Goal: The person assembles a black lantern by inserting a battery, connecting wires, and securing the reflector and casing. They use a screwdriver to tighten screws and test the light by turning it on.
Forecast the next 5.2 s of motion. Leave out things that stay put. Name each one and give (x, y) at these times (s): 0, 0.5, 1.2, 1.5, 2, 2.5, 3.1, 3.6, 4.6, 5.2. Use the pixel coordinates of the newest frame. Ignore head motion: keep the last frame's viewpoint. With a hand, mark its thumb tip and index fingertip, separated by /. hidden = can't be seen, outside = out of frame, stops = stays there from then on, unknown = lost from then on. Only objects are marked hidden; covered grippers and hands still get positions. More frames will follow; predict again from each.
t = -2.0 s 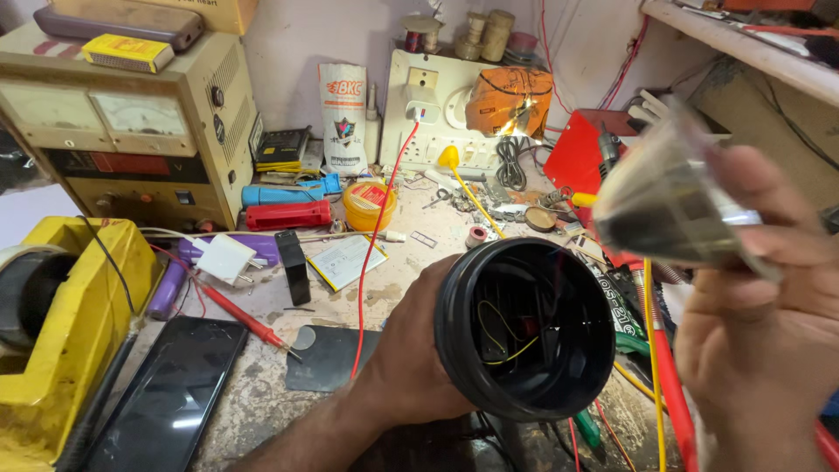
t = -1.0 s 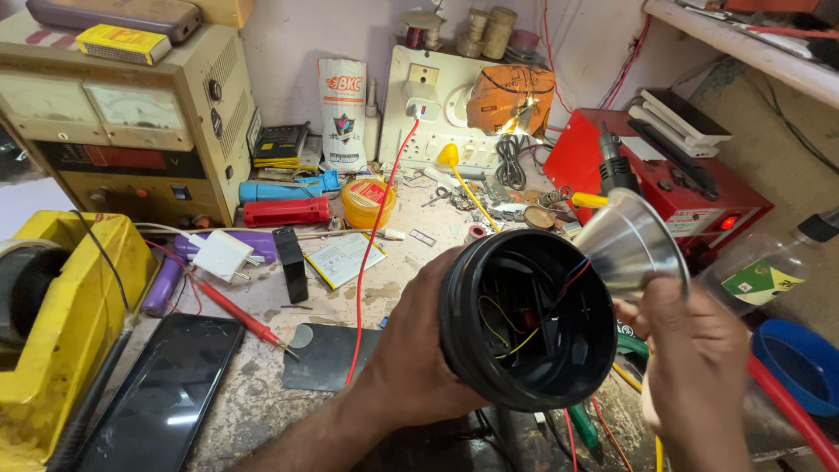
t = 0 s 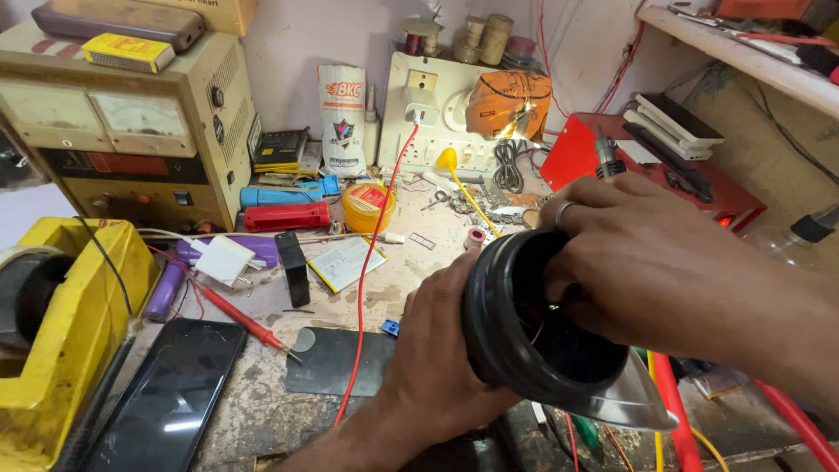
black lantern with blue panels: (537, 321) (534, 320) (526, 312) (472, 267) (471, 270) (461, 278) (429, 260) (451, 256) (451, 257) (470, 243)
silver reflector cone: (629, 400) (603, 405) (601, 398) (568, 329) (637, 196) (472, 213) (413, 150) (444, 152) hidden (376, 153)
left hand: (537, 379)/(466, 248) (533, 379)/(463, 253) (530, 370)/(466, 243) (507, 325)/(434, 222) (505, 331)/(430, 219) (496, 339)/(435, 224) (444, 273)/(434, 225) (466, 314)/(439, 244) (424, 236)/(433, 252) (455, 272)/(454, 252)
right hand: (584, 315)/(551, 297) (572, 307)/(562, 294) (554, 302)/(545, 282) (581, 378)/(654, 252) (690, 276)/(708, 102) (484, 275)/(461, 163) (445, 331)/(469, 260) (456, 331)/(475, 268) (426, 369)/(509, 269) (530, 326)/(537, 275)

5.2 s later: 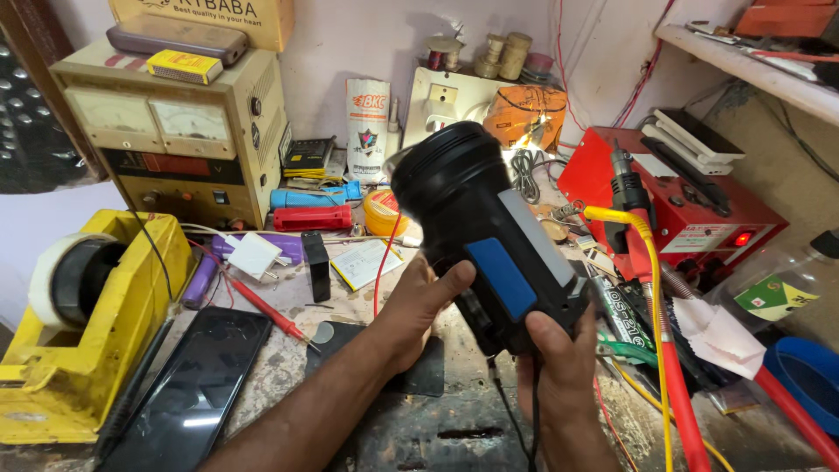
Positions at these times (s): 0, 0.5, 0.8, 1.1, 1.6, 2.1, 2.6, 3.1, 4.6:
black lantern with blue panels: (482, 243) (461, 258) (484, 290) (485, 299) (471, 311) (395, 256) (435, 302) (454, 311) (445, 314)
left hand: (467, 269)/(467, 253) (454, 272)/(458, 251) (481, 299)/(479, 277) (452, 273)/(472, 283) (462, 302)/(461, 292) (379, 241)/(381, 252) (430, 291)/(423, 289) (449, 310)/(439, 286) (445, 298)/(439, 296)
right hand: (537, 322)/(547, 276) (505, 341)/(492, 309) (498, 353)/(489, 320) (495, 366)/(489, 338) (469, 383)/(477, 336) (551, 320)/(552, 310) (518, 340)/(520, 333) (495, 294)/(487, 291) (572, 291)/(563, 278)

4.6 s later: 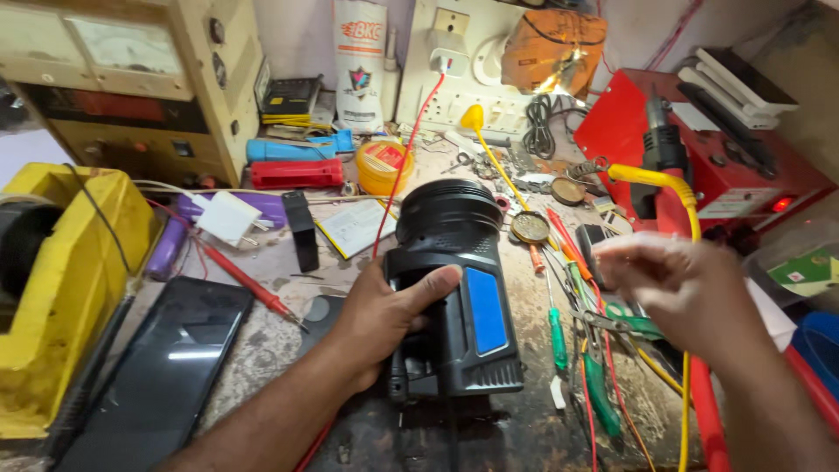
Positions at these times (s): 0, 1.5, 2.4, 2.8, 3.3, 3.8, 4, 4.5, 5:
black lantern with blue panels: (455, 291) (471, 291) stops
green-handled screwdriver: (557, 332) (481, 185) (473, 186) (472, 189) (466, 203) (457, 195) (471, 186) (468, 189) (465, 194)
left hand: (456, 274)/(447, 269) (478, 265)/(465, 249) (477, 270)/(465, 255) (477, 265)/(464, 257) (477, 268)/(462, 256) (477, 265)/(462, 263) stops
right hand: (603, 266)/(592, 251) (479, 179)/(490, 136) (455, 206)/(446, 138) (450, 209)/(445, 133) (455, 203)/(442, 136) (450, 204)/(439, 134) (454, 204)/(448, 138) (455, 214)/(448, 148) (454, 205)/(444, 142)

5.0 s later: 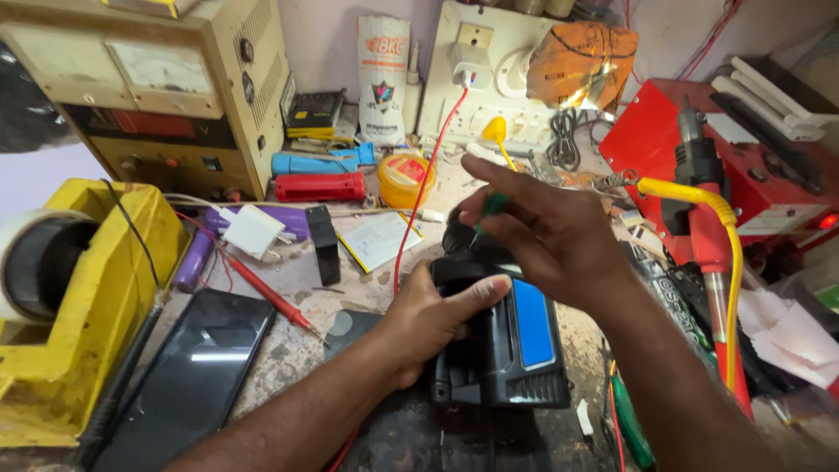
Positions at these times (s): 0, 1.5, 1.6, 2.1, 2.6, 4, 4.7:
black lantern with blue panels: (498, 312) (498, 310) (497, 309) (495, 310) (498, 309) (511, 289) (518, 289)
green-handled screwdriver: (490, 210) (499, 195) (499, 200) (495, 203) (496, 198) (683, 166) (736, 208)
left hand: (504, 283)/(485, 279) (506, 283)/(484, 278) (506, 283)/(488, 281) (504, 282)/(488, 278) (503, 282)/(487, 273) (516, 291)/(476, 243) (514, 310)/(483, 230)
right hand: (480, 223)/(471, 159) (484, 227)/(467, 157) (484, 225)/(465, 151) (480, 227)/(464, 158) (485, 224)/(460, 159) (644, 168)/(751, 107) (726, 209)/(772, 157)

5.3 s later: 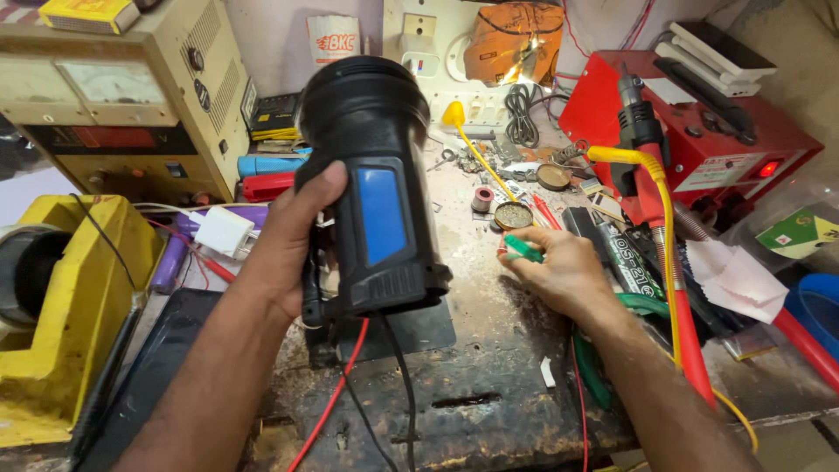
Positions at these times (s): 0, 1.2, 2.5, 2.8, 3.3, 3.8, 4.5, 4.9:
black lantern with blue panels: (370, 190) (436, 246) (421, 236) (433, 229) (416, 235) (417, 240) (418, 243) (425, 242)
green-handled screwdriver: (522, 248) (604, 235) hidden hidden hidden hidden hidden hidden
small blue switch cap: hidden hidden (485, 243) (499, 237) (496, 233) (474, 227) (469, 232) (484, 236)
left hand: (337, 171)/(361, 175) (426, 227)/(422, 225) (389, 208)/(409, 198) (413, 238)/(384, 185) (446, 264)/(400, 191) (466, 282)/(387, 181) (476, 290)/(370, 176) (488, 296)/(342, 185)
right hand: (502, 257)/(511, 235) (581, 244)/(591, 233) (495, 240)/(477, 220) (508, 232)/(483, 232) (506, 228)/(489, 225) (487, 230)/(485, 214) (481, 243)/(482, 207) (490, 262)/(502, 209)

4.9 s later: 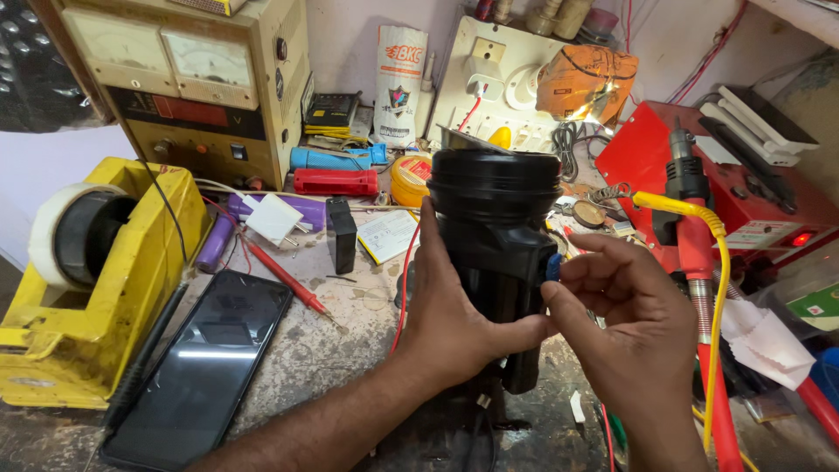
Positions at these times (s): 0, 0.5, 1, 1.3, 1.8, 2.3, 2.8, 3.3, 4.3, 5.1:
black lantern with blue panels: (493, 265) (496, 261) (499, 262) (495, 264) (507, 272) (503, 271) (526, 277) (535, 284) (525, 277) (561, 263)
silver reflector cone: (465, 140) (468, 137) (473, 139) (468, 141) (516, 150) (501, 147) (546, 160) (552, 165) (538, 151) hidden
small blue switch cap: (553, 267) (566, 264) (558, 266) (553, 266) (557, 284) (538, 268) (549, 301) (554, 302) hidden hidden
left hand: (550, 327)/(417, 198) (554, 326)/(413, 202) (559, 331)/(416, 207) (554, 331)/(413, 205) (552, 348)/(432, 199) (543, 334)/(454, 188) (540, 365)/(465, 195) (543, 376)/(474, 197) (557, 349)/(468, 183) (557, 338)/(485, 214)
right hand: (555, 294)/(575, 245) (567, 290)/(577, 247) (558, 291)/(571, 252) (563, 283)/(564, 250) (556, 293)/(580, 203) (547, 276)/(555, 222) (536, 315)/(568, 227) (551, 316)/(571, 232) (563, 283)/(553, 228) (663, 251)/(576, 216)

